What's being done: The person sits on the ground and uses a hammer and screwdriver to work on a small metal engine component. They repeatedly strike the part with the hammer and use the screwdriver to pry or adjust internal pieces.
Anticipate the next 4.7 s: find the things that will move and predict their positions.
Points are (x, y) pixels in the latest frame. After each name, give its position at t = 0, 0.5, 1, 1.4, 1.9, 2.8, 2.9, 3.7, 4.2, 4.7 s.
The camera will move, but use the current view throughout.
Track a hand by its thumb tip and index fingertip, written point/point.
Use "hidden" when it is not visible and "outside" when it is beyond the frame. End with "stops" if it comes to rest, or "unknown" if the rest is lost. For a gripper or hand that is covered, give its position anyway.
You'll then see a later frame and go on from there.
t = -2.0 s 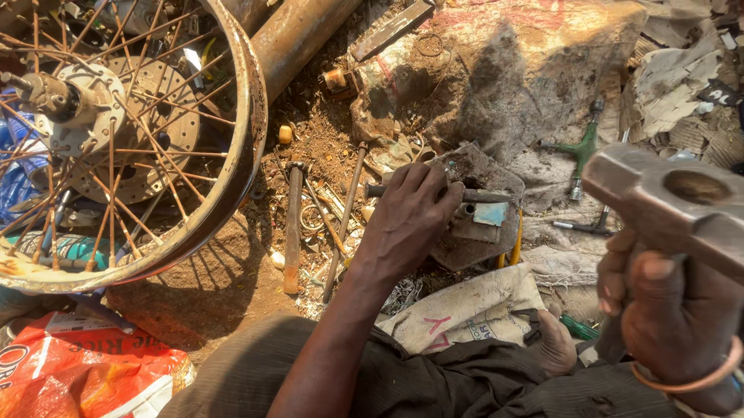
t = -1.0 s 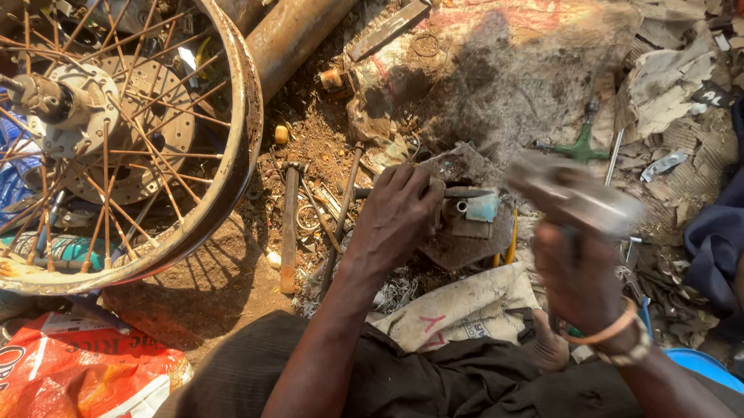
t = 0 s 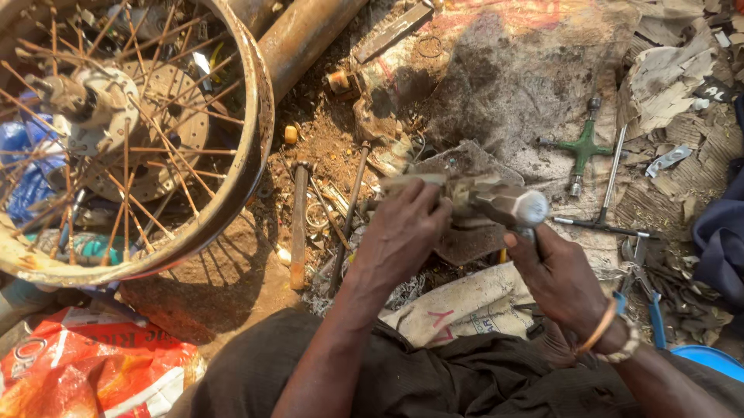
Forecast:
steel hammer: (521, 230) (578, 207) (550, 207) (564, 230) stops
metal engine component with blue label: (453, 195) (423, 197) (441, 213) (466, 218) (469, 230) (459, 215) stops
flat metal chisel bar: (453, 209) (354, 149) (362, 156) stops
green-handled screwdriver: (573, 320) (573, 320) (573, 320) (573, 320) (573, 320) (573, 320) (573, 320) (569, 302) (562, 295) (616, 295)
left hand: (437, 212)/(443, 201) (342, 166)/(340, 159) (430, 189)/(431, 176) (448, 198)/(444, 180) (442, 213)/(444, 204) (346, 228)/(323, 218) (343, 231)/(320, 217) (380, 166)/(375, 163) (396, 171)/(395, 166) (423, 270)/(419, 264)
right hand: (510, 240)/(506, 241) (562, 203)/(579, 230) (532, 190)/(531, 180) (489, 244)/(495, 199) (483, 233)/(487, 223) (733, 276)/outside outside (558, 308)/(562, 282) (540, 305)/(552, 290) (577, 330)/(577, 303)

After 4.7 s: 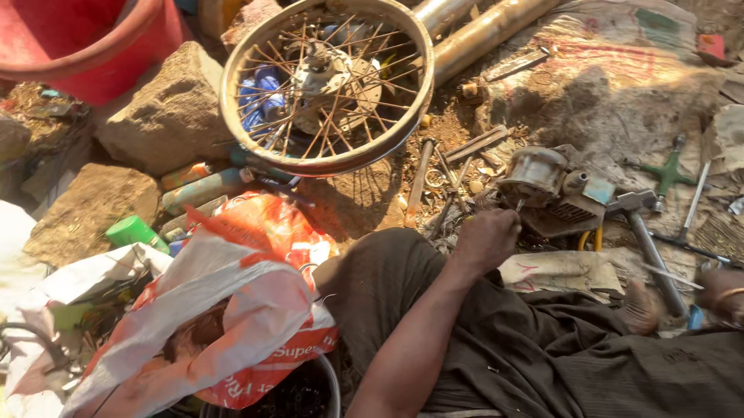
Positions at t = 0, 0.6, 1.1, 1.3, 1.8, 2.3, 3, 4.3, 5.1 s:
metal engine component with blue label: (560, 189) (560, 189) (569, 182) (570, 188) (576, 206) (576, 210) (570, 207) (574, 203) (590, 203)
green-handled screwdriver: (697, 286) (717, 283) (709, 205) (681, 160) (664, 148) (668, 166) (640, 149) (671, 174) (684, 198)
left hand: (523, 221)/(518, 220) (536, 200)/(530, 200) (558, 151)/(562, 144) (562, 158)/(572, 152) (576, 199)/(595, 182) (582, 215)/(598, 191) (566, 168)/(561, 167) (555, 179)/(559, 171) (585, 193)/(604, 185)
right hand: (656, 311)/(656, 292) (734, 298)/outside (742, 217)/outside (701, 161)/outside (674, 151)/(722, 115) (678, 169)/(724, 145) (742, 121)/(699, 150) (679, 159)/(691, 164) (717, 215)/(698, 194)

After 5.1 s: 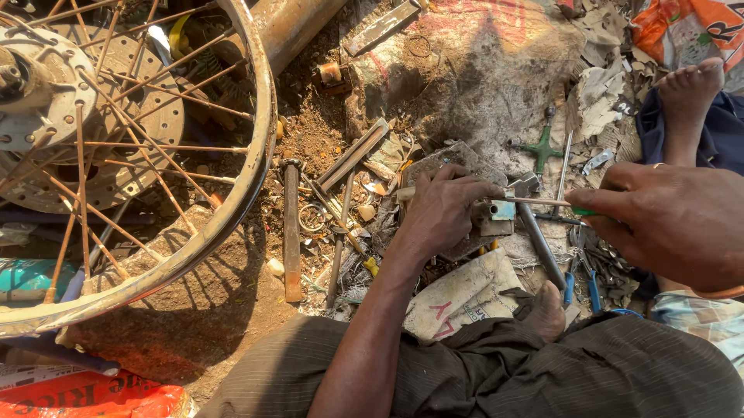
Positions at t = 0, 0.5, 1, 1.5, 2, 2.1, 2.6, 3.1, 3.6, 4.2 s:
metal engine component with blue label: (482, 209) (480, 211) (475, 210) (472, 211) (476, 210) (477, 212) (461, 201) (455, 190) (451, 195) (449, 195)
green-handled screwdriver: (570, 204) (576, 209) (577, 224) (565, 208) (573, 224) (573, 225) (559, 256) (513, 273) (515, 278) (498, 279)
left hand: (482, 211)/(499, 199) (475, 203)/(497, 190) (462, 185)/(450, 197) (460, 181)/(447, 186) (463, 198)/(455, 203) (460, 195)/(450, 199) (448, 199)/(427, 187) (456, 206)/(443, 173) (448, 210)/(433, 192) (451, 210)/(432, 197)
right hand: (605, 231)/(582, 201) (589, 229)/(582, 195) (582, 236)/(590, 225) (569, 217)/(564, 209) (617, 249)/(593, 230) (634, 253)/(583, 244) (564, 285)/(569, 256) (519, 295)/(511, 275) (523, 299)/(514, 281) (504, 305)/(502, 283)

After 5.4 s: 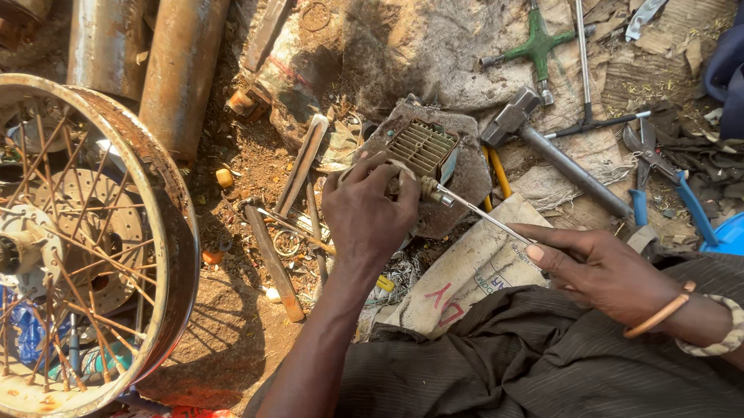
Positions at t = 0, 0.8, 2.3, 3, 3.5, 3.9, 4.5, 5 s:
steel hammer: (546, 149) (546, 149) (546, 149) (546, 149) (546, 149) (542, 146) (540, 135) (578, 116)
metal engine component with blue label: (407, 166) (412, 173) (406, 198) (410, 177) (425, 194) (425, 194) (425, 194) (433, 193)
flat metal chisel bar: (302, 165) (302, 165) (302, 165) (302, 165) (305, 153) (314, 151) (407, 173) (422, 178)
green-handled screwdriver: (517, 236) (512, 236) (545, 205) (562, 233) (502, 247) (497, 184) stops
left hand: (407, 180)/(398, 175) (396, 165)/(396, 169) (419, 257)/(405, 193) (387, 179)/(338, 154) (300, 166)/(293, 167) (301, 177)/(302, 184) (380, 203)/(376, 192) (389, 203)/(385, 191)
right hand: (530, 257)/(513, 234) (528, 252)/(511, 233) (545, 221)/(549, 204) (569, 247)/(557, 219) (519, 258)/(498, 229) (548, 167)/(560, 135) (539, 154)/(562, 148) (580, 146)/(577, 145)

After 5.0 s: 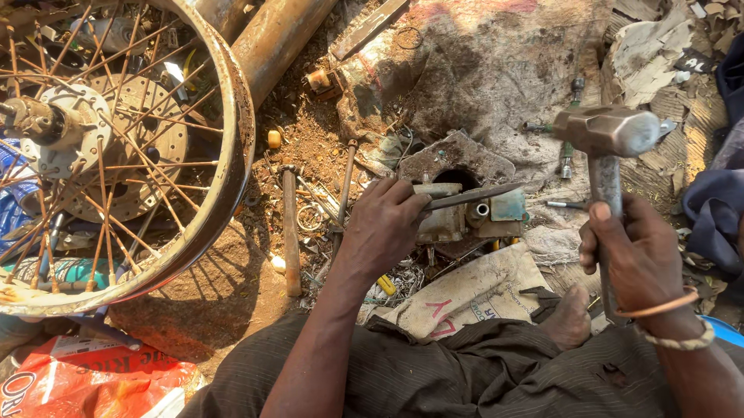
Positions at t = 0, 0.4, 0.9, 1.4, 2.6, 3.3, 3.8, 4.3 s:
steel hammer: (606, 186) (532, 222) (547, 227) (607, 256) (629, 225) (540, 248) stops
metal engine component with blue label: (465, 214) (466, 216) (472, 214) (471, 226) (437, 244) (423, 244) (423, 232) (470, 190)
flat metal chisel bar: (459, 199) (450, 203) (456, 201) (480, 208) (475, 167) (408, 136) (395, 135) (438, 137)
left hand: (425, 211)/(424, 199) (427, 210)/(430, 202) (433, 212)/(433, 201) (431, 207)/(441, 198) (430, 193)/(428, 177) (388, 169)/(386, 168) (378, 161)/(376, 160) (402, 164)/(403, 157)
right hand: (601, 211)/(593, 212) (538, 246)/(530, 248) (566, 253)/(564, 266) (601, 290)/(575, 307) (620, 249)/(600, 277) (449, 300)/(498, 238) (432, 302)/(453, 234) (500, 241)/(524, 168)

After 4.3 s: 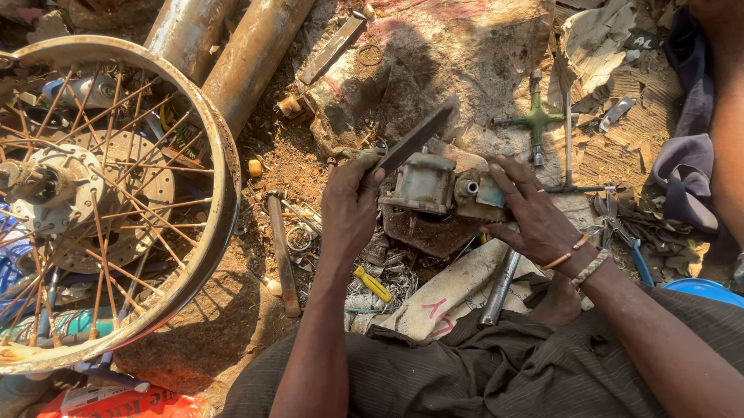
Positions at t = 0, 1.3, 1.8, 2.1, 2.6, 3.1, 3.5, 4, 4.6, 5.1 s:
steel hammer: (506, 275) (593, 238) (631, 238) (644, 241) (579, 251) (632, 213) (557, 238) (538, 228) (517, 250) (517, 250)
flat metal chisel bar: (409, 143) (453, 205) (436, 210) (434, 208) (428, 208) (416, 203) (394, 219) (356, 296) stops
green-handled screwdriver: hidden hidden hidden hidden hidden hidden hidden hidden (467, 251) (483, 282)
left hand: (378, 173)/(380, 166) (423, 189)/(426, 175) (421, 183)/(429, 172) (425, 181)/(431, 173) (412, 171)/(424, 162) (412, 163)/(426, 153) (414, 172)/(420, 159) (400, 183)/(388, 181) (369, 192)/(353, 184) (446, 228)/(422, 143)
right hand: (484, 232)/(492, 160) (564, 267)/(586, 236) (577, 286)/(578, 268) (542, 265)/(549, 270) (552, 292)/(551, 296) (578, 277)/(577, 279) (541, 275)/(540, 277) (521, 222)/(524, 226) (476, 251)/(469, 228) (507, 281)/(459, 264)

